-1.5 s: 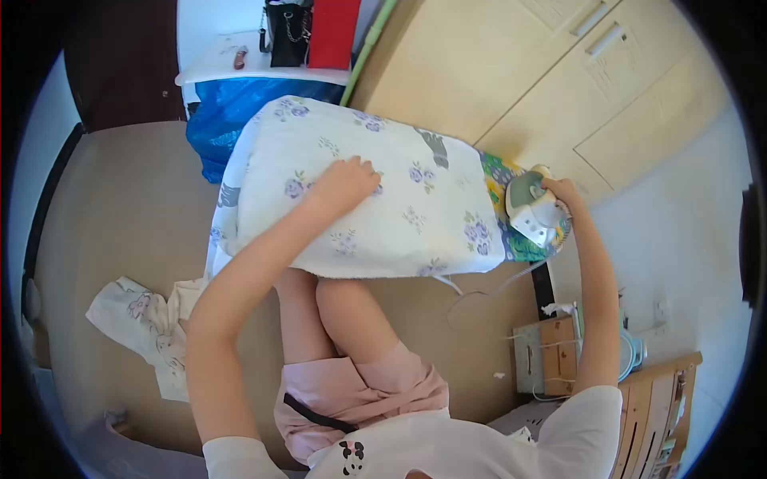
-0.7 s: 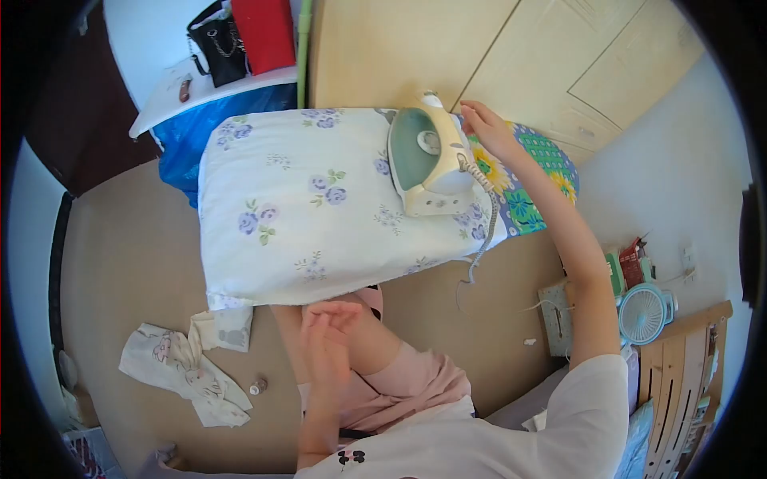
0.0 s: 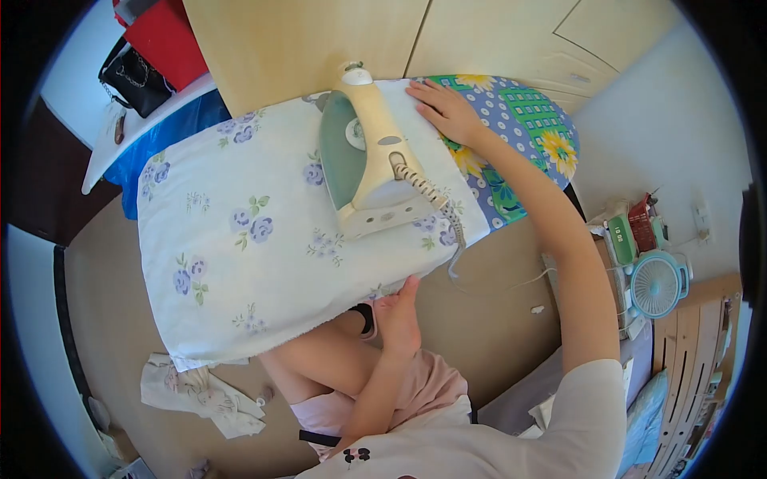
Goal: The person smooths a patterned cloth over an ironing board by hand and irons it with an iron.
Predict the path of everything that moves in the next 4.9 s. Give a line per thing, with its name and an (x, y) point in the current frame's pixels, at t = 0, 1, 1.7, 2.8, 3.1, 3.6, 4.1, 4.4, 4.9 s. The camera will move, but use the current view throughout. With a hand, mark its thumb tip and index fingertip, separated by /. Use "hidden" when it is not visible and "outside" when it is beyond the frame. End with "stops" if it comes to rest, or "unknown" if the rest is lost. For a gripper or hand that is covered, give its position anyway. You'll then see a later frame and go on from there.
white cloth with purple flowers: (282, 222) (282, 225) (277, 222) (267, 232) (266, 230) (263, 231) (267, 233) (272, 233) (285, 226)
ironing board with blue sunflower cover: (342, 201) (338, 206) (334, 206) (337, 215) (337, 217) (338, 217) (333, 218) (329, 219) (327, 206)
left hand: (410, 283)/(401, 268) (326, 290)/(306, 278) (329, 301)/(296, 292) (178, 354)/(157, 344) (164, 376)/(153, 378) (170, 377)/(162, 375) (169, 383)/(166, 394) (170, 380)/(168, 391) (310, 339)/(298, 314)
right hand: (420, 108)/(409, 90) (524, 195)/(513, 188) (538, 199)/(519, 183) unknown

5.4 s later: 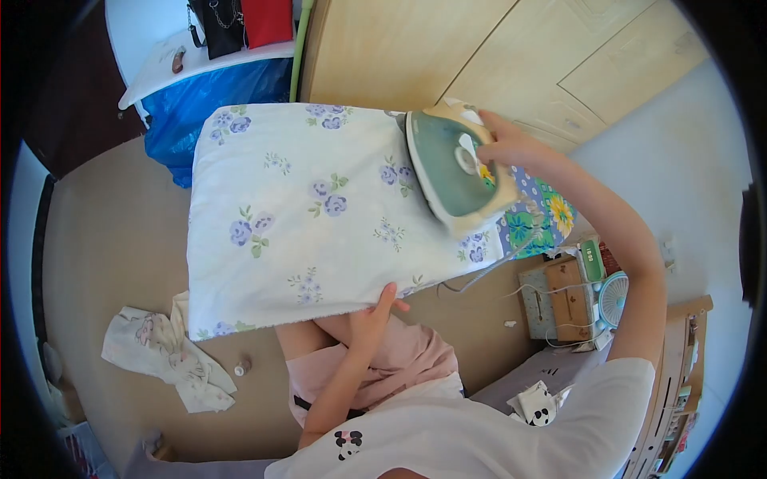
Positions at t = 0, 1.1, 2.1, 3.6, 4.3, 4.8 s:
cream and green steam iron: (458, 165) (459, 198) (455, 188) (473, 185) (461, 185) (438, 195)
left hand: (390, 283)/(390, 284) (444, 286)/(435, 271) (441, 289)/(433, 277) (439, 291)/(435, 282) (395, 282)/(376, 267) (402, 274)/(385, 262)
right hand: (476, 158)/(471, 120) (487, 201)/(491, 184) (476, 188)/(486, 173) (495, 115)/(472, 141) (469, 182)/(474, 164) (463, 202)/(465, 177)

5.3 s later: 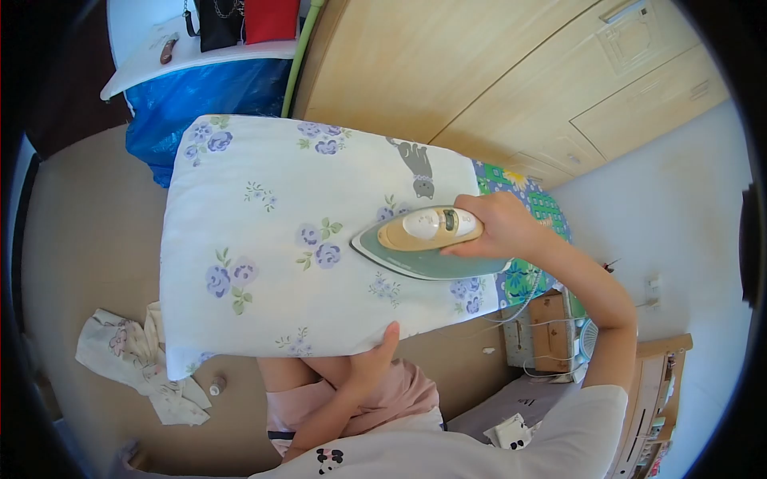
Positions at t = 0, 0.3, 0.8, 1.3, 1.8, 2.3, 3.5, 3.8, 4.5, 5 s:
cream and green steam iron: (429, 241) (439, 200) (466, 168) (508, 186) (523, 210) (480, 199) (485, 199) stops
left hand: (394, 324)/(382, 308) (395, 327)/(386, 311) (396, 328)/(388, 315) (394, 327)/(387, 313) (390, 327)/(382, 314) (392, 336)/(378, 317) (388, 339)/(373, 319) (406, 355)/(399, 335) (503, 358)/(501, 322) (492, 398)/(495, 386)
right hand: (449, 255)/(460, 223) (444, 201)/(454, 173) (461, 147)/(475, 139) (506, 161)/(513, 166) (530, 183)/(536, 195) (488, 178)/(492, 165) (489, 171)/(491, 168) (492, 171)/(489, 167) (491, 174)/(490, 174) (488, 172)/(487, 167)

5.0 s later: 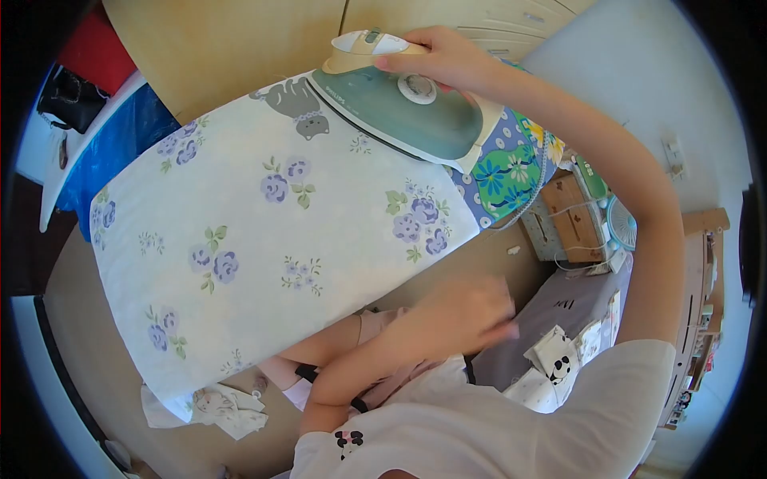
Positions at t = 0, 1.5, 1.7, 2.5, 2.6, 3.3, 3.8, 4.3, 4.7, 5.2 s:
cream and green steam iron: (405, 101) (414, 100) (413, 101) (412, 103) (413, 102) (402, 108) (355, 129) (274, 172) (275, 118) (380, 74)
left hand: (489, 360)/(495, 339) (493, 292)/(499, 269) (455, 227)/(436, 203) (478, 297)/(480, 259) (425, 236)/(403, 203) (261, 297)/(225, 264) (264, 298)/(205, 268) (269, 303)/(207, 270) unknown
right hand: (375, 66)/(386, 58) (390, 66)/(398, 66) (390, 66)/(399, 67) (386, 66)/(393, 63) (386, 71)/(393, 62) (387, 84)/(387, 61) (364, 122)/(350, 74) (275, 171)/(277, 121) (246, 101)/(271, 54) (350, 37)/(383, 25)

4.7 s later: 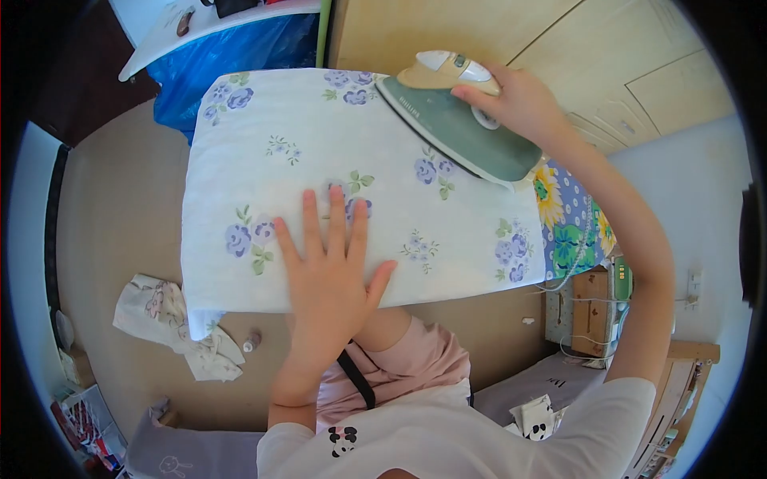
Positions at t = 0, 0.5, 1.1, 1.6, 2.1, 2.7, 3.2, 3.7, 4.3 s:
cream and green steam iron: (461, 120) (528, 130) (535, 123) (371, 120) (368, 130) (371, 132) (362, 133) (355, 138) (353, 138)
right hand: (456, 94)/(476, 71) (526, 93)/(542, 94) (575, 75)/(556, 87) (384, 50)/(374, 66) (357, 17)/(368, 28) (313, 109)/(372, 98) (317, 105)/(369, 96) (317, 100)/(373, 101) (315, 106)/(361, 102)

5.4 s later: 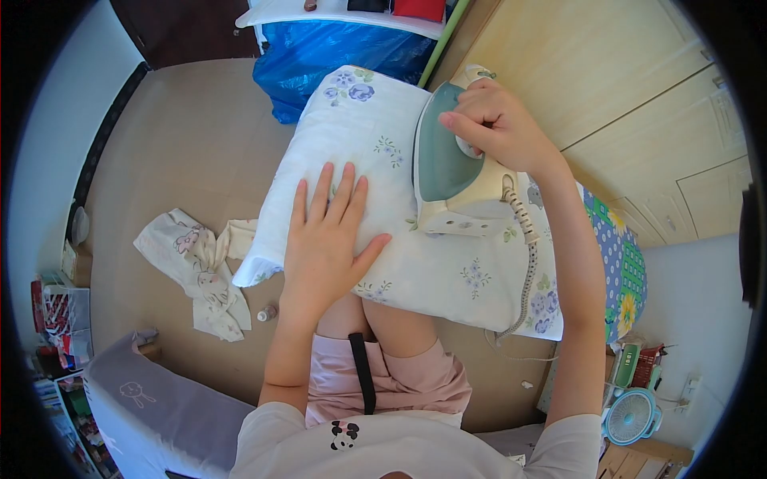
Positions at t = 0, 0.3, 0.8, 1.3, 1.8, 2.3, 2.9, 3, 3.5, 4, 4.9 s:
cream and green steam iron: (461, 162) (462, 161) (458, 154) (471, 161) (503, 175) (561, 204) (625, 265) (628, 271) (631, 274) (638, 276) (639, 278)
left hand: (380, 235)/(361, 180) (380, 235)/(362, 178) (378, 233)/(357, 180) (375, 233)/(356, 181) (375, 231)/(356, 182) (372, 230)/(358, 181) (385, 244)/(370, 180) (401, 256)/(400, 184) (461, 268)/(489, 217) (440, 234)/(468, 203) (305, 152)/(285, 161)
right hand: (445, 119)/(484, 144) (447, 119)/(484, 143) (478, 117)/(494, 105) (484, 107)/(481, 101) (517, 130)/(515, 120) (579, 171)/(575, 163) (639, 250)/(638, 235) (641, 260)/(640, 245) (647, 260)/(643, 254) (652, 254)/(664, 245) (573, 269)/(575, 269)

